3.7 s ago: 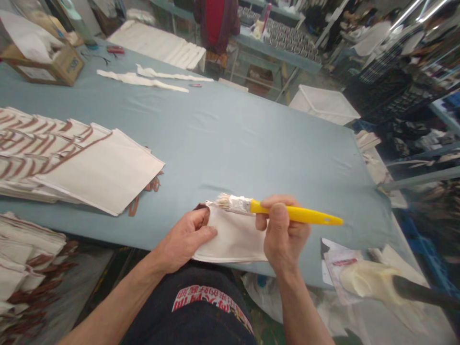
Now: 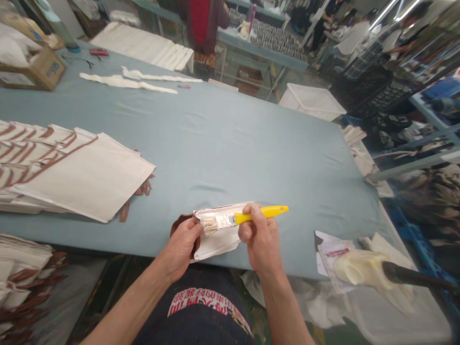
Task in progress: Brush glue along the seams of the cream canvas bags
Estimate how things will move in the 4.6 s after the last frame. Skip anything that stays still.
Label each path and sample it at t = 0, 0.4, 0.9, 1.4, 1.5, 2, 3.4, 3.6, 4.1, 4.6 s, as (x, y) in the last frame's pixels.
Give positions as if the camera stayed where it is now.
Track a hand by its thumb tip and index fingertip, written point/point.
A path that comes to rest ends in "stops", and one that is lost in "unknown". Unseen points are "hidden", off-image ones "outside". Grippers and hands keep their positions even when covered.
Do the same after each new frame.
yellow-handled glue brush: (246, 218) (253, 208) (248, 212) (225, 229) (224, 231) (212, 250) (247, 210) (247, 202) (262, 213) (271, 204)
cream canvas bag with brown trim: hidden (217, 230) (215, 235) (202, 237) (202, 238) (200, 240) (234, 250) (234, 249) (228, 238) (239, 232)
right hand: (253, 203)/(242, 216) (255, 194)/(246, 210) (239, 201)/(233, 218) (214, 216)/(210, 232) (211, 220)/(208, 234) (196, 243)/(197, 255) (246, 196)/(240, 212) (247, 192)/(240, 203) (253, 209)/(247, 208) (267, 201)/(258, 202)

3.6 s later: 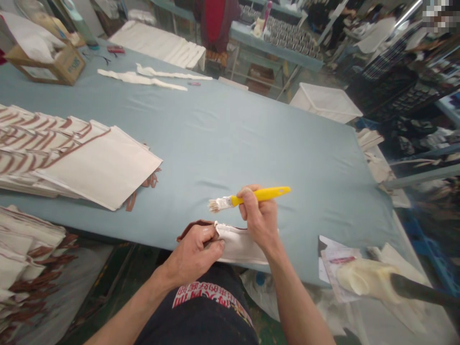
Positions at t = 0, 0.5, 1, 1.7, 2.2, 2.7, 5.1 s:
yellow-handled glue brush: (248, 197) (264, 210) (274, 202) (224, 168) (185, 141) (186, 160) hidden
cream canvas bag with brown trim: (234, 244) (227, 234) (238, 229) (203, 204) (139, 180) (113, 176) (113, 176)
left hand: (221, 243)/(214, 255) (223, 235)/(223, 246) (231, 225)/(232, 231) (170, 192)/(155, 194) (103, 145)/(92, 151) (94, 130)/(97, 134) outside
right hand: (249, 187)/(241, 198) (254, 206)/(248, 205) (269, 198)/(260, 200) unknown

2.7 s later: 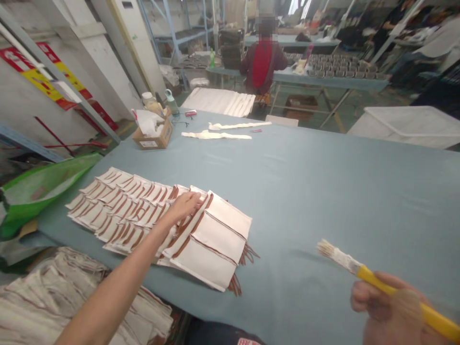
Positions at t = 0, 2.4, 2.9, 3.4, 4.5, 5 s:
yellow-handled glue brush: (381, 285) hidden hidden hidden outside hidden
left hand: (203, 199)/(201, 199) outside outside unknown

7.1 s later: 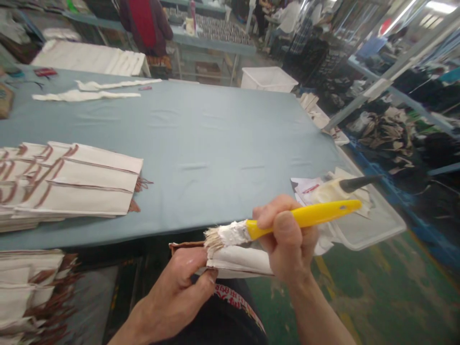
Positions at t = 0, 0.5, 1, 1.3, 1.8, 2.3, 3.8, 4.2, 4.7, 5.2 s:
yellow-handled glue brush: (277, 222) (290, 244) (272, 251) (307, 239) (260, 244) (277, 253) (253, 245) (259, 221) (281, 217) (310, 190)
cream canvas bag with brown trim: (223, 259) (216, 242) (214, 239) (205, 241) (218, 243) (217, 235) (219, 232) (225, 233) (217, 238) (244, 221)
left hand: (214, 260)/(219, 285) (209, 257)/(207, 284) (207, 255)/(208, 282) (204, 239)/(210, 250) (216, 236)/(210, 255) (219, 228)/(221, 237) (223, 238)/(213, 245) (224, 236)/(226, 234) (225, 246)/(231, 247) (217, 231)/(220, 239)
right hand: (273, 213)/(255, 232) (270, 234)/(256, 249) (255, 235)/(246, 253) (303, 220)/(284, 237) (250, 233)/(243, 229) (260, 235)/(253, 234) (238, 235)/(227, 240) (276, 203)/(257, 221) (274, 209)/(268, 203) (311, 176)/(285, 184)

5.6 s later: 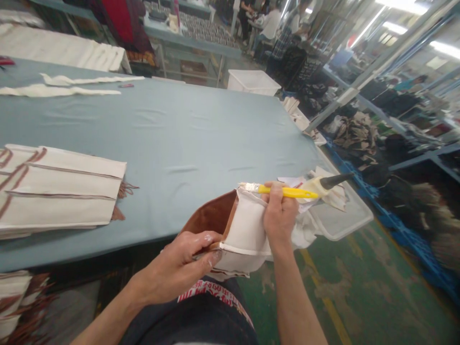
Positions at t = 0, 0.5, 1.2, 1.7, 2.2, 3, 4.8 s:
yellow-handled glue brush: (279, 192) (293, 231) (264, 271) (270, 267) (261, 276) (261, 249) hidden
cream canvas bag with brown trim: (234, 233) (214, 246) (201, 225) (203, 226) (204, 230) (209, 233) (209, 240)
left hand: (220, 252)/(221, 265) (212, 251)/(212, 268) (208, 240)/(209, 261) (203, 239)/(214, 251) (203, 245)/(206, 267) (217, 232)/(214, 251) (218, 223)/(219, 231)
right hand: (276, 181)/(260, 188) (290, 217)/(272, 225) (248, 251)/(237, 263) (254, 247)/(241, 262) (243, 258)/(231, 266) (237, 235)/(231, 246) unknown

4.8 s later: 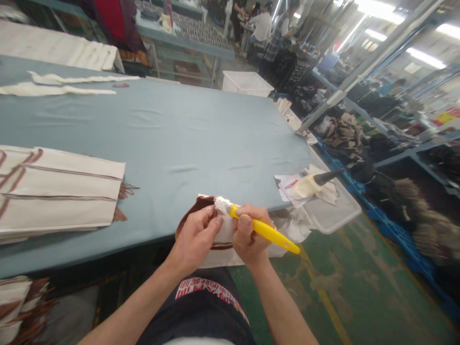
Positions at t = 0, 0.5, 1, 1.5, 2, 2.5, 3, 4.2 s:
yellow-handled glue brush: hidden (278, 233) (249, 220) (243, 229) (295, 219) (285, 235) (281, 225) (283, 216)
cream canvas bag with brown trim: (219, 232) (202, 227) (206, 240) (197, 237) (208, 224) (219, 210) (220, 209) (221, 214)
left hand: (228, 216)/(228, 223) (216, 216)/(217, 218) (215, 228)/(216, 235) (222, 233)/(220, 235) (218, 229)/(223, 243) (230, 221)/(237, 224) (229, 218)/(240, 213) (225, 208)/(227, 210)

